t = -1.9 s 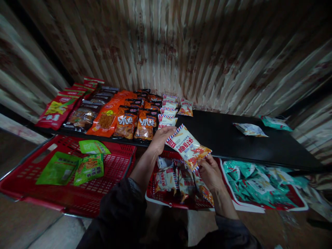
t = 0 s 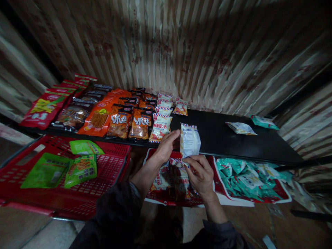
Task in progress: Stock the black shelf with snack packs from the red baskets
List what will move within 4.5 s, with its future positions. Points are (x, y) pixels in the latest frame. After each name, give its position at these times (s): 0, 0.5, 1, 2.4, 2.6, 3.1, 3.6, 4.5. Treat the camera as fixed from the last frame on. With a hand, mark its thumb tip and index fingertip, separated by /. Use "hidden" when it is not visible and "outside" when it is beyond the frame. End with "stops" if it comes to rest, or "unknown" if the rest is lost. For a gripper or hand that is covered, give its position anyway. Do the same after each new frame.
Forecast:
white shrimp snack pack with striped edges: (189, 141) (185, 142) (178, 139) (178, 150) (179, 149) (176, 147) (178, 148) (192, 140)
left hand: (181, 131)/(184, 135) (178, 128)/(176, 134) (166, 123)/(164, 129) (171, 132)/(168, 134) (170, 132)/(168, 135) (168, 133)/(166, 135) unknown
right hand: (188, 163)/(183, 161) (184, 163)/(175, 161) unknown

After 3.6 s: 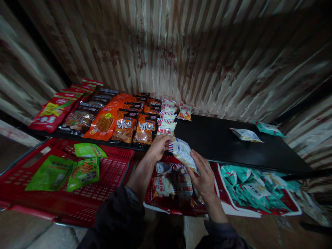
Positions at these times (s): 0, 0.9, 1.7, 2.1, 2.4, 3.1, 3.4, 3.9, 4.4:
white shrimp snack pack with striped edges: (184, 154) (197, 147) (194, 149) (192, 148) (192, 145) (193, 129) (191, 122) (186, 117) (184, 118)
right hand: (188, 165)/(191, 153) (199, 156)/(197, 152) (197, 156)/(193, 152) (197, 156)/(193, 153) (196, 156)/(193, 153) (198, 138)/(200, 135) (195, 129)/(197, 126) (191, 124)/(192, 122) (187, 125)/(189, 123)

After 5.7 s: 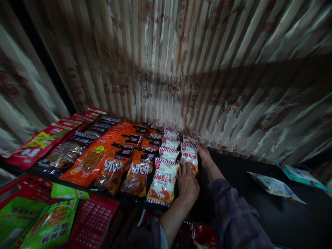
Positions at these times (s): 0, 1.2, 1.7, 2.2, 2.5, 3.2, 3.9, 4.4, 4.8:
left hand: (191, 180)/(187, 162) (191, 180)/(186, 164) (193, 182)/(188, 164) (197, 186)/(194, 168) (202, 198)/(198, 176) outside outside/(189, 248) outside/(181, 247) outside
right hand: (195, 142)/(194, 142) (192, 143)/(193, 142) (192, 144)/(191, 143) (198, 144)/(196, 144) (196, 151)/(194, 151) (175, 243)/(169, 234) outside/(181, 239) outside/(183, 240) outside/(184, 242)

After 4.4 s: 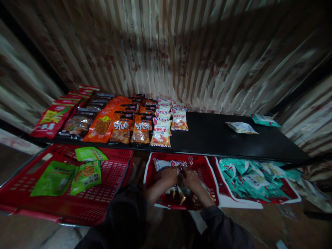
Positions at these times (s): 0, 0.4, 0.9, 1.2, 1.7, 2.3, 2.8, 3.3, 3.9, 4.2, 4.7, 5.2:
white shrimp snack pack with striped edges: (184, 191) (184, 184) (185, 176) (183, 165) (184, 152) (189, 155) (180, 139) (183, 137) (184, 134) (184, 133) (192, 129) (193, 130)
left hand: (175, 174)/(176, 170) (175, 170)/(176, 171) (173, 164)/(176, 161) (177, 155)/(179, 158) (181, 133)/(182, 135) (189, 137)/(184, 144) (170, 125)/(167, 134) (173, 123)/(173, 128) (183, 128)/(180, 130) (182, 129)/(180, 130) (185, 135)/(183, 129) (185, 142)/(185, 131)
right hand: (181, 174)/(178, 168) (182, 171)/(178, 167) (186, 163)/(184, 160) (193, 159)/(191, 154) (195, 141)/(194, 144) (199, 139)/(200, 141) (190, 142)/(188, 137) (188, 147)/(187, 142) (188, 145)/(188, 140) (189, 145)/(187, 141) (194, 141)/(195, 136) (195, 141)/(198, 134)

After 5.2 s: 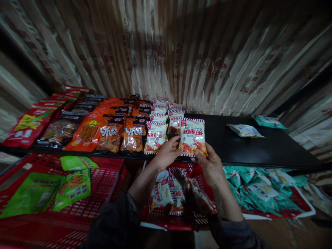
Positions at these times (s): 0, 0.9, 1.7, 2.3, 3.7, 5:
white shrimp snack pack with striped edges: (192, 138) (197, 134) (180, 139) (182, 140) (184, 156) (188, 147)
left hand: (184, 150)/(183, 137) (186, 143)/(182, 128) (171, 128)/(173, 132) (172, 130)/(171, 133) (173, 133)/(167, 141) (168, 134)/(167, 133)
right hand: (195, 150)/(198, 141) (202, 151)/(205, 141) (189, 161)/(184, 150) (191, 152)/(192, 153) (202, 153)/(200, 151) (209, 158)/(203, 152)

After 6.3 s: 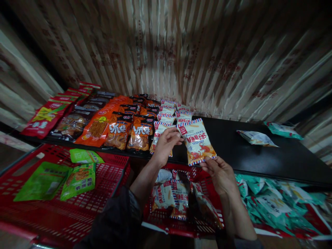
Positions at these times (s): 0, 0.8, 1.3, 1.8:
white shrimp snack pack with striped edges: (197, 142) (190, 143) (192, 143) (189, 132)
left hand: (182, 134)/(179, 130) (190, 154)/(193, 153) (189, 154)/(194, 152) (186, 150)/(191, 141)
right hand: (204, 157)/(208, 159) (199, 153)/(200, 152) (199, 151)/(200, 148) (193, 143)/(196, 140)

